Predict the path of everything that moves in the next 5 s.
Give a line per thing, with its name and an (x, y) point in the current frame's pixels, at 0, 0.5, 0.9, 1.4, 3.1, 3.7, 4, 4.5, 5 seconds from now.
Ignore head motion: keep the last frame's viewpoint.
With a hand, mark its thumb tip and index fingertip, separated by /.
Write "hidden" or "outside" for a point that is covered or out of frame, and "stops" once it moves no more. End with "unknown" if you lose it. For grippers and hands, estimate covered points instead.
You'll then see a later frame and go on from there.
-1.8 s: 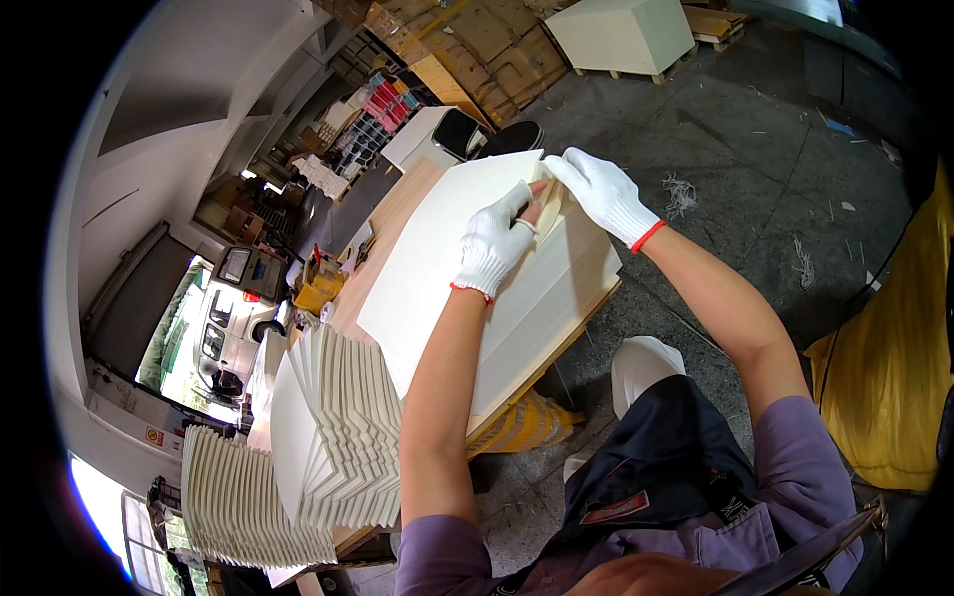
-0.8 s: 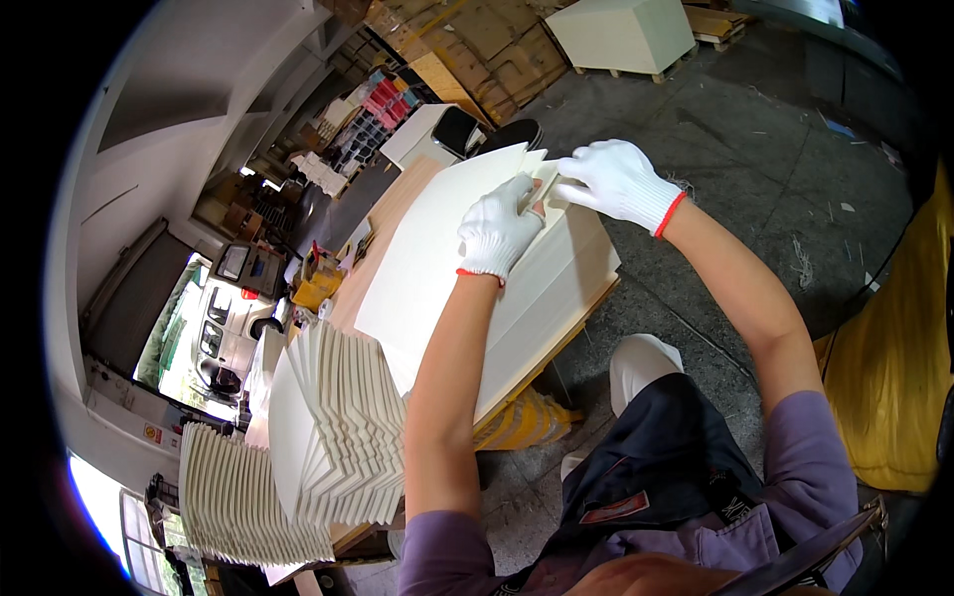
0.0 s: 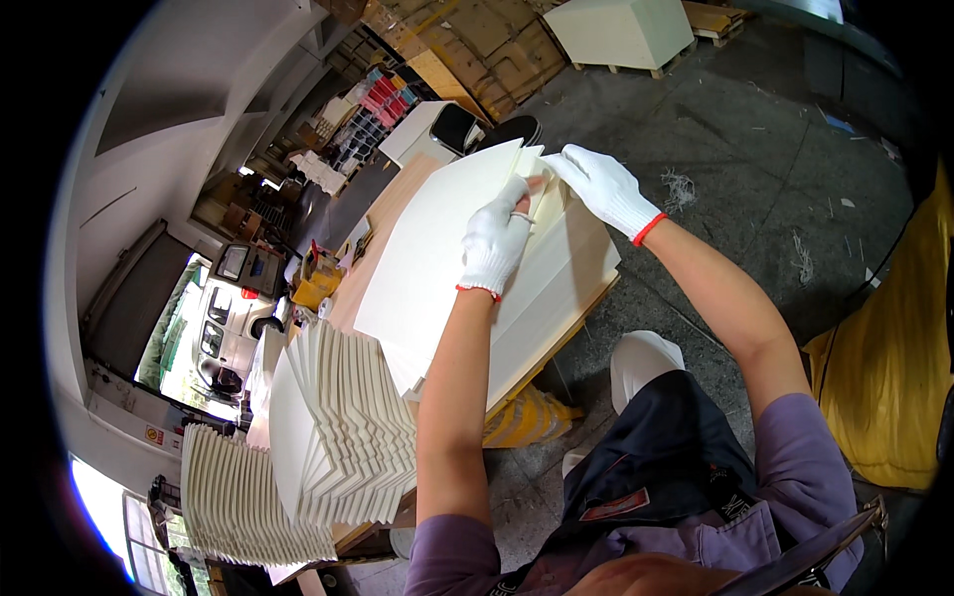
fanned bundle of white sheets: (431, 247) (430, 247) (431, 248) (431, 247) (432, 349) (278, 425) (283, 426) (287, 414) (287, 414)
left hand: (529, 201)/(532, 182) (538, 209)/(535, 190) (542, 213)/(540, 192) (539, 208)/(542, 190) (394, 439)/(408, 422) (277, 453)/(278, 449) (280, 453)/(281, 448) (322, 496)/(308, 473) (515, 220)/(517, 206)
right hand: (554, 158)/(559, 163) (553, 157)/(561, 164) (554, 161)/(560, 166) (557, 163)/(567, 169) (577, 256)/(576, 283) (542, 343)/(522, 351) (547, 336)/(527, 346) (606, 258)/(591, 272) (554, 190)/(585, 182)

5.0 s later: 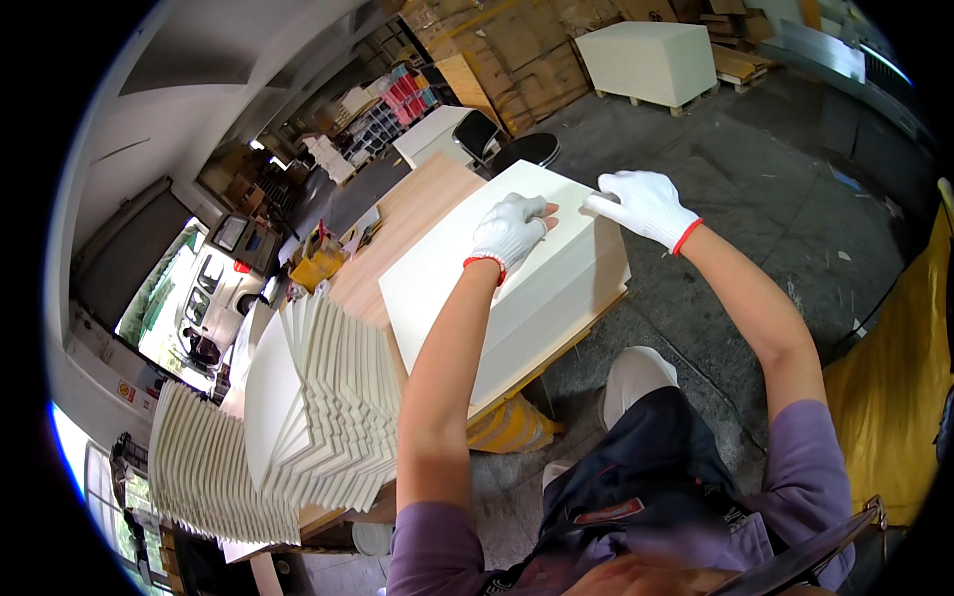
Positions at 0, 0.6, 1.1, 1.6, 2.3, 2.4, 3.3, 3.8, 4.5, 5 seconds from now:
left hand: (543, 222)/(545, 210) (565, 224)/(564, 200) (559, 210)/(558, 187) (564, 215)/(563, 195) (560, 212)/(565, 198) (560, 215)/(563, 201) (565, 223)/(569, 194) (563, 224)/(564, 203) stops
right hand: (585, 200)/(612, 199) (587, 170)/(593, 188) (585, 171)/(592, 188) (585, 171)/(592, 189) (584, 174)/(594, 191) (584, 175)/(594, 190) (592, 206)/(612, 202) (586, 173)/(588, 185) stops

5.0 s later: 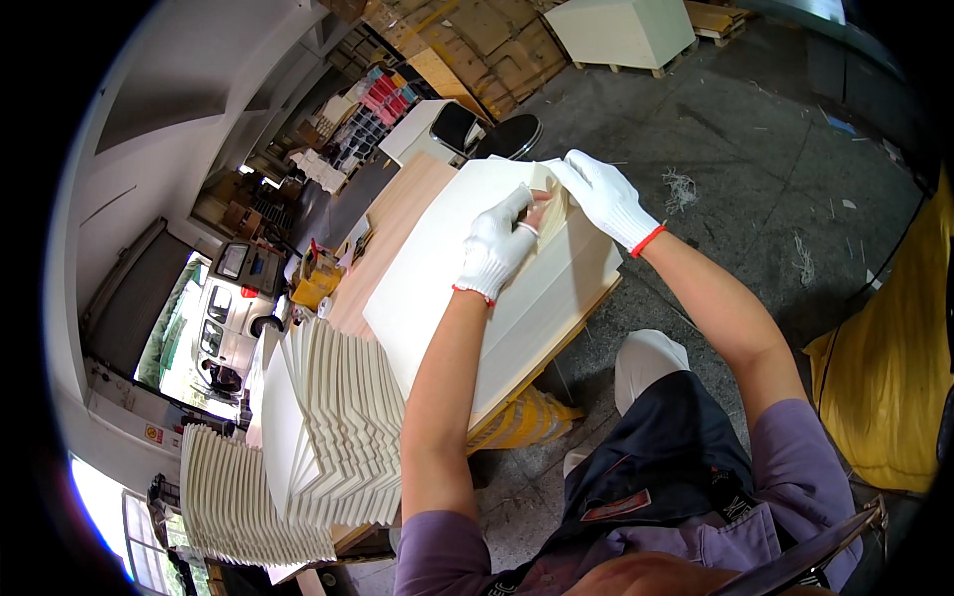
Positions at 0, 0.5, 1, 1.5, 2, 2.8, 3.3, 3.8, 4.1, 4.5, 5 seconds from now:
right hand: (554, 165)/(566, 176) (554, 165)/(569, 178) (570, 164)/(590, 176) (550, 180)/(561, 180) (558, 166)/(568, 181) (557, 166)/(572, 179) (558, 167)/(571, 180) (558, 169)/(573, 179) (568, 164)/(586, 173) (563, 191)/(577, 183) (559, 168)/(568, 181)

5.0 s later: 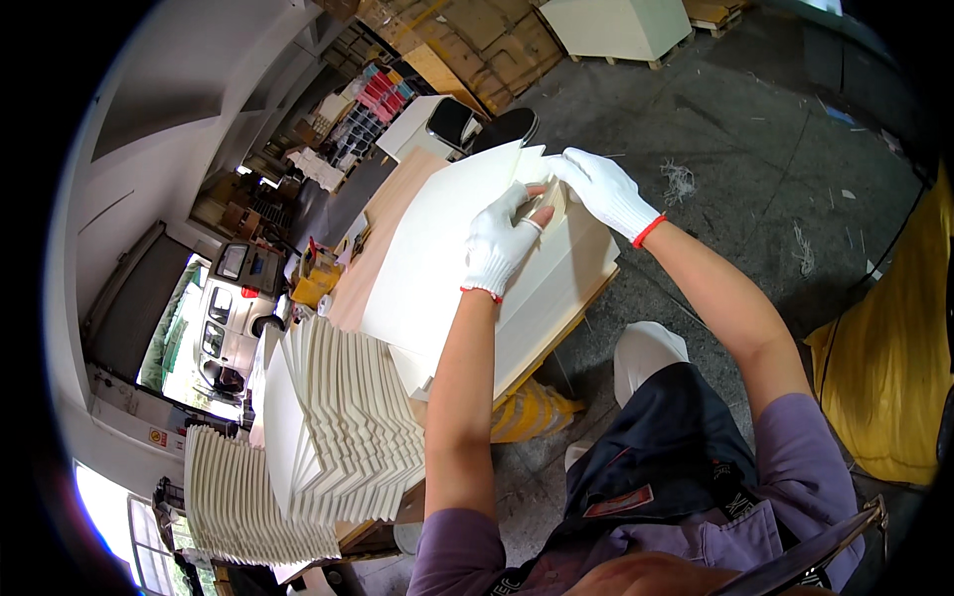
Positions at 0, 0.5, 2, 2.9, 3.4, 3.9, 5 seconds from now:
fanned bundle of white sheets: (437, 250) (437, 250) (437, 249) (449, 251) (538, 321) (253, 408) (279, 419)
left hand: (544, 213)/(537, 193) (545, 210)/(542, 189) (551, 212)/(546, 193) (501, 353)/(505, 332) (470, 404)/(486, 386) (268, 483)/(267, 466) (383, 465)/(334, 443)
right hand: (554, 160)/(563, 173) (554, 161)/(566, 173) (555, 162)/(570, 174) (510, 226)/(512, 232) (650, 253)/(650, 274) (491, 372)/(472, 374) (603, 233)/(607, 216)

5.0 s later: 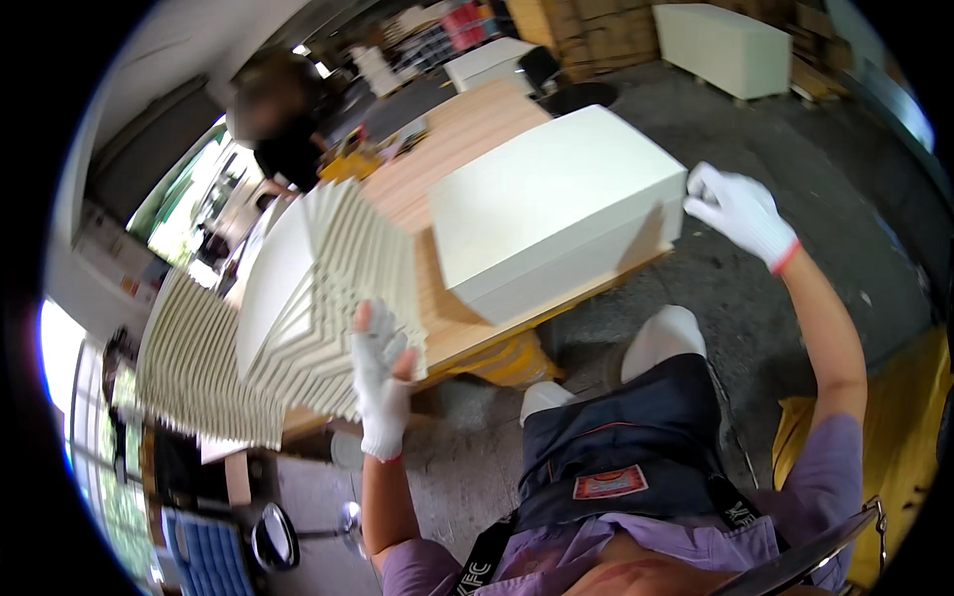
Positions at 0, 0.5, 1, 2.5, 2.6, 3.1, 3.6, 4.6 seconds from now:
fanned bundle of white sheets: (555, 191) (555, 191) (561, 193) (534, 194) stops
left hand: (393, 349)/(344, 311) (461, 294)/(443, 259) (524, 135)/(503, 120) (628, 171)/(630, 150) (631, 175)/(629, 151) (631, 169)/(627, 146) (625, 167)/(626, 147) (637, 178)/(632, 157)
right hand: (685, 210)/(690, 199) (682, 182)/(695, 174) (683, 184)/(695, 179) (660, 121)/(658, 143) (662, 123)/(657, 142) (656, 125)/(656, 145) stops

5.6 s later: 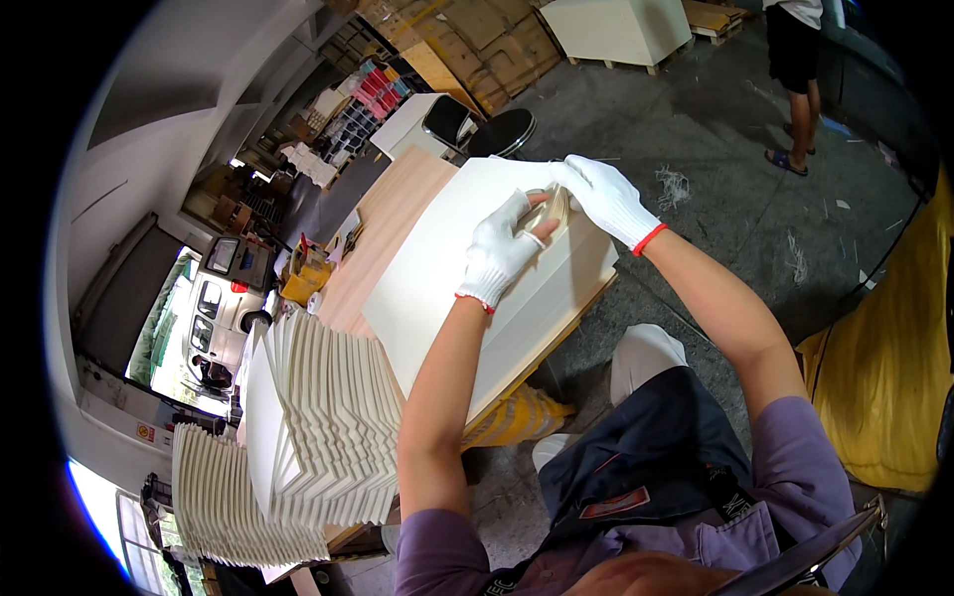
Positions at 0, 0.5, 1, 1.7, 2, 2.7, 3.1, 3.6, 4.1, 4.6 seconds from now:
right hand: (557, 167)/(566, 183) (553, 167)/(564, 183) (556, 168)/(563, 180) (557, 169)/(561, 178) (558, 171)/(572, 183) (571, 201)/(588, 188) (557, 168)/(566, 184) stops

